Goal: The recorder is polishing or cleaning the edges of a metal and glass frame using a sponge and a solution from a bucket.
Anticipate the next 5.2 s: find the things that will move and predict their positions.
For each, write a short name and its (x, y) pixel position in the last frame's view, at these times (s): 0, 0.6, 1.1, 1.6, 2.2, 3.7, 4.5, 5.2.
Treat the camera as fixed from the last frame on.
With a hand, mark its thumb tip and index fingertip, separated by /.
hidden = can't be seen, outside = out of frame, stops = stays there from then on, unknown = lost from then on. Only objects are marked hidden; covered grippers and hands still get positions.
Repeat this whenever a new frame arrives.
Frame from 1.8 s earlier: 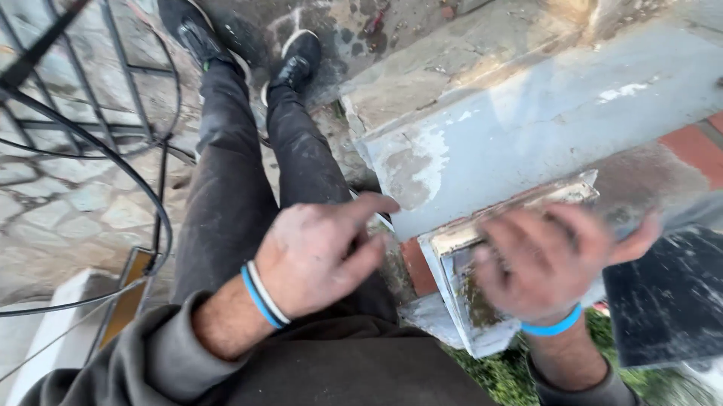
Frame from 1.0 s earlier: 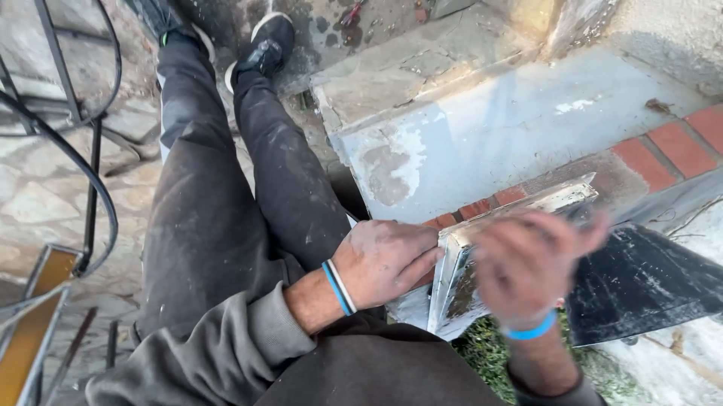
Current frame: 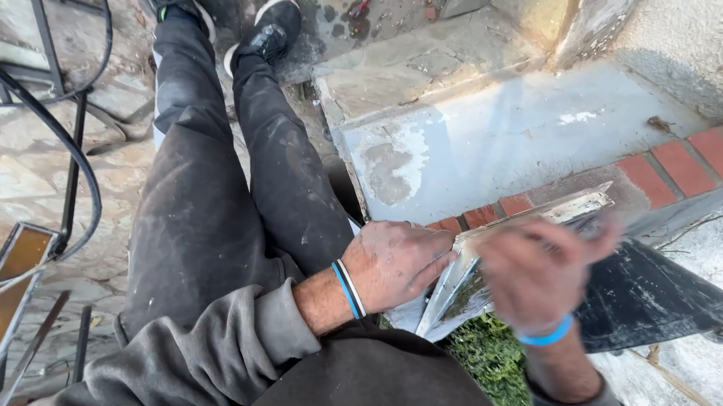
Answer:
left hand: (453, 261)/(440, 253) (454, 258)/(438, 255) (453, 257)/(441, 255) (455, 256)/(438, 256) (460, 256)/(443, 258) (462, 255)/(444, 260) (436, 233)/(432, 231) (632, 232)/(684, 212)
right hand: (486, 238)/(476, 242) (504, 237)/(500, 234) (524, 230)/(512, 235) (543, 231)/(555, 228) (548, 216)/(541, 215) (553, 246)/(597, 229) outside/(715, 246) (607, 219)/(595, 214)

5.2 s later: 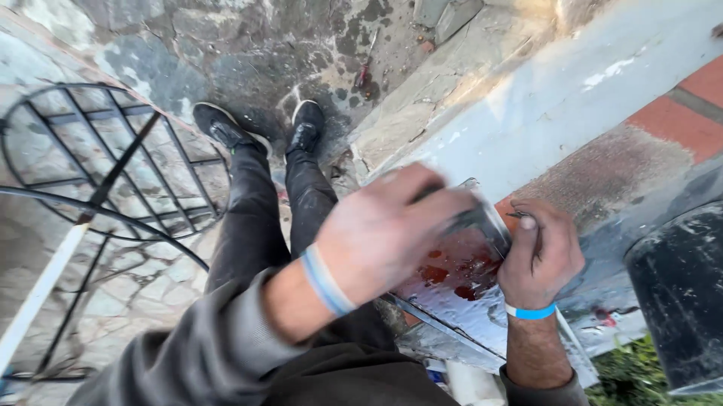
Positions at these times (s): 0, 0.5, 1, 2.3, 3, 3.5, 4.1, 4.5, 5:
dark green cleaning cloth: (452, 212) (446, 200) (440, 199) (391, 227) (377, 244) (358, 260) (363, 224) (286, 229) (342, 199)
small piece of dark sandpaper: (522, 215) (516, 212) (518, 215) (514, 218) (513, 220) (512, 220) (513, 223) (512, 230) (515, 216)
left hand: (441, 238)/(466, 208) (441, 217)/(449, 194) (413, 225)/(436, 206) (402, 222)/(408, 196) (349, 283)/(375, 261) (343, 293)/(362, 273) (299, 337)/(330, 296) (300, 316)/(288, 299) (357, 257)/(337, 254)

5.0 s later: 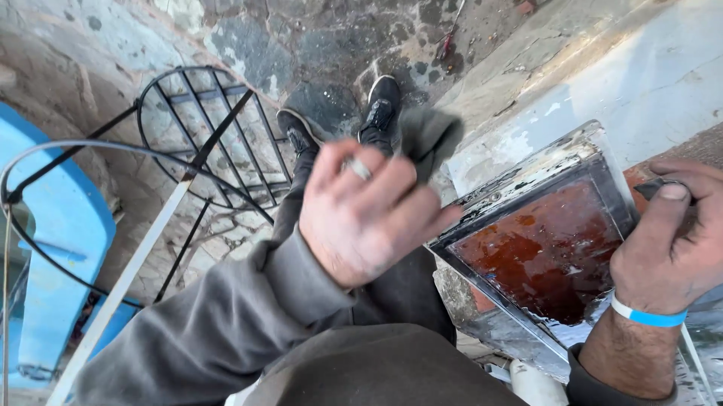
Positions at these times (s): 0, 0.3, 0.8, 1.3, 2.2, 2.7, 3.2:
dark green cleaning cloth: (427, 141) (443, 149) (398, 111) (348, 179) (561, 357) hidden hidden
small piece of dark sandpaper: (653, 188) (653, 189) (654, 194) outside (429, 257) (390, 227) (374, 215)
left hand: (438, 211)/(416, 205) (426, 221)/(437, 206) (417, 177)/(420, 151) (339, 151)/(346, 129) (590, 371)/(638, 361) outside outside
right hand: (678, 201)/(659, 195) (680, 200)/(658, 196) (680, 201)/(661, 198) (721, 230)/(698, 211) (383, 288)/(425, 244) unknown

